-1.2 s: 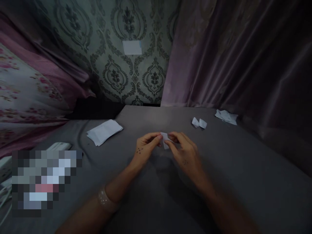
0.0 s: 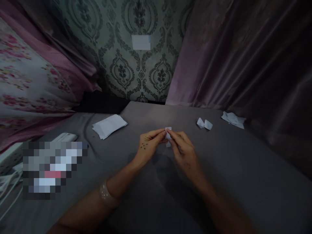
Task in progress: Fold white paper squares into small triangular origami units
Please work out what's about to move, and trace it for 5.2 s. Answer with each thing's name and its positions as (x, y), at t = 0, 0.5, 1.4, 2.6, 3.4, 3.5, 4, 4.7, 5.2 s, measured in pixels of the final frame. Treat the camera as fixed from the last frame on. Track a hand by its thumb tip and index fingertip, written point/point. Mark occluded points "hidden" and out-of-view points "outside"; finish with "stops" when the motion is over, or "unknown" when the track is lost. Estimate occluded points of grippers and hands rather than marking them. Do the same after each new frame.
small folded white paper: (168, 136) (171, 141) (165, 144) (168, 151) (167, 150) (167, 151) (170, 149) (169, 152) (168, 153)
left hand: (167, 133)/(168, 129) (171, 136)/(172, 132) (167, 132)/(167, 132) (168, 137)/(168, 137) (168, 135)/(170, 134) (169, 135)/(170, 134) (171, 136)/(171, 136) (169, 137)/(168, 139) (168, 138)/(167, 141)
right hand: (173, 140)/(166, 129) (174, 137)/(169, 135) (168, 140)/(170, 142) (169, 141)/(167, 134) (176, 147)/(164, 133) (175, 148)/(164, 134) (174, 136)/(170, 139) (168, 140)/(168, 142) (166, 141)/(166, 144)

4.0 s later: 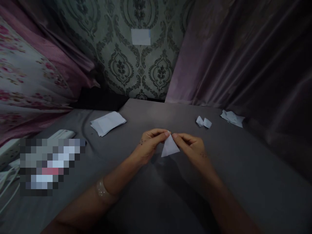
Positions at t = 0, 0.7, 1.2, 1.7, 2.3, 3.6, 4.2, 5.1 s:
small folded white paper: (170, 146) (168, 150) (167, 151) (168, 148) (170, 144) (165, 136) (165, 137) (164, 139)
left hand: (170, 134)/(170, 134) (168, 135)/(168, 137) (167, 136)/(166, 138) (170, 140)/(169, 140) (169, 144)/(168, 143) (162, 139)/(163, 139) (163, 139)/(166, 132) (161, 140)/(167, 134)
right hand: (173, 134)/(169, 137) (167, 138)/(167, 140) (165, 139)/(165, 142) unknown

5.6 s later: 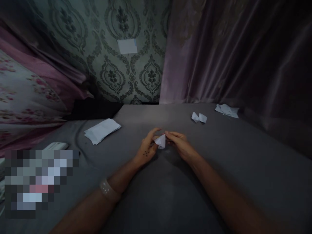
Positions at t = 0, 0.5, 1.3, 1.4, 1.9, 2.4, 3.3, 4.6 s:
small folded white paper: (160, 141) (159, 144) (162, 144) (160, 142) (162, 144) (163, 144) (164, 139) (161, 152)
left hand: (160, 142)/(163, 131) (160, 141)/(161, 131) (163, 140)/(163, 141) (161, 138)/(161, 139) (163, 139)/(162, 141) (162, 139)/(160, 142) (162, 140)/(161, 141) (157, 147)/(161, 148)
right hand: (165, 132)/(162, 136) (162, 136)/(160, 137) (164, 135)/(162, 138) (163, 137)/(160, 139) (161, 144)/(162, 144) (159, 146)/(159, 144) (161, 140)/(161, 139) (166, 147)/(160, 148)

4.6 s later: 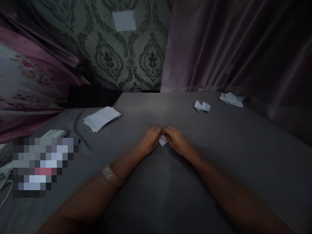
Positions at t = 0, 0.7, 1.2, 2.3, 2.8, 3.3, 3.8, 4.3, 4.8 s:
left hand: (159, 135)/(163, 136) (161, 143)/(163, 146) (161, 138)/(159, 143) (162, 137)/(158, 141) (162, 136)/(158, 141) (163, 139)/(164, 140) (158, 147)/(164, 144) (151, 141)/(158, 143) (161, 143)/(161, 141)
right hand: (168, 135)/(162, 136) (166, 143)/(160, 142) (169, 138)/(167, 142) (169, 138)/(172, 143) (169, 137)/(172, 141) (170, 138)/(174, 141) (168, 145)/(163, 143) (163, 139)/(164, 140) (165, 141)/(166, 139)

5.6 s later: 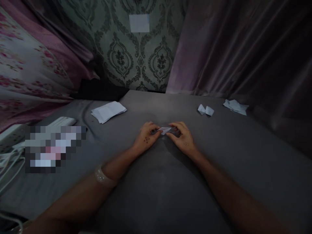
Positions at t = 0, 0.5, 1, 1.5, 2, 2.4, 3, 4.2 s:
small folded white paper: (165, 131) (165, 137) (163, 137) (163, 136) (163, 137) (162, 137) (166, 137) (165, 137)
left hand: (162, 131)/(162, 132) (163, 140)/(162, 141) (160, 136)/(159, 140) (159, 137)/(156, 139) (159, 135)/(156, 139) (159, 136)/(155, 139) (160, 139)/(166, 141) (165, 134)/(164, 134)
right hand: (167, 133)/(168, 128) (169, 140)/(167, 142) (167, 135)/(167, 140) (166, 135)/(169, 140) (166, 135)/(169, 141) (166, 135)/(169, 140) (173, 134)/(170, 132) (163, 145)/(161, 141)

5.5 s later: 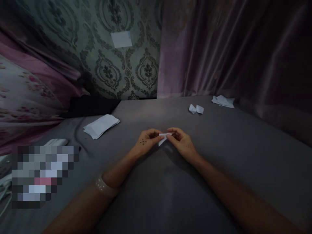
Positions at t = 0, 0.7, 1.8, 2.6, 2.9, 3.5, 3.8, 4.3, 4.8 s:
small folded white paper: (164, 138) (168, 135) (168, 136) (168, 143) (167, 137) (165, 139) (166, 139) (161, 140) (162, 142)
left hand: (166, 137)/(164, 137) (166, 134)/(164, 138) (166, 134)/(169, 136) (169, 142)/(167, 144) (168, 138)/(165, 132) (165, 134)/(164, 138) (166, 134)/(164, 139) (162, 135)/(161, 136) (162, 134)/(163, 141)
right hand: (166, 136)/(166, 133) (170, 133)/(168, 132) (170, 136)/(168, 138) (170, 139)/(170, 144) (167, 136)/(171, 137) (163, 139)/(165, 147) (161, 140)/(162, 148) (165, 136)/(168, 145) (165, 140)/(161, 144)

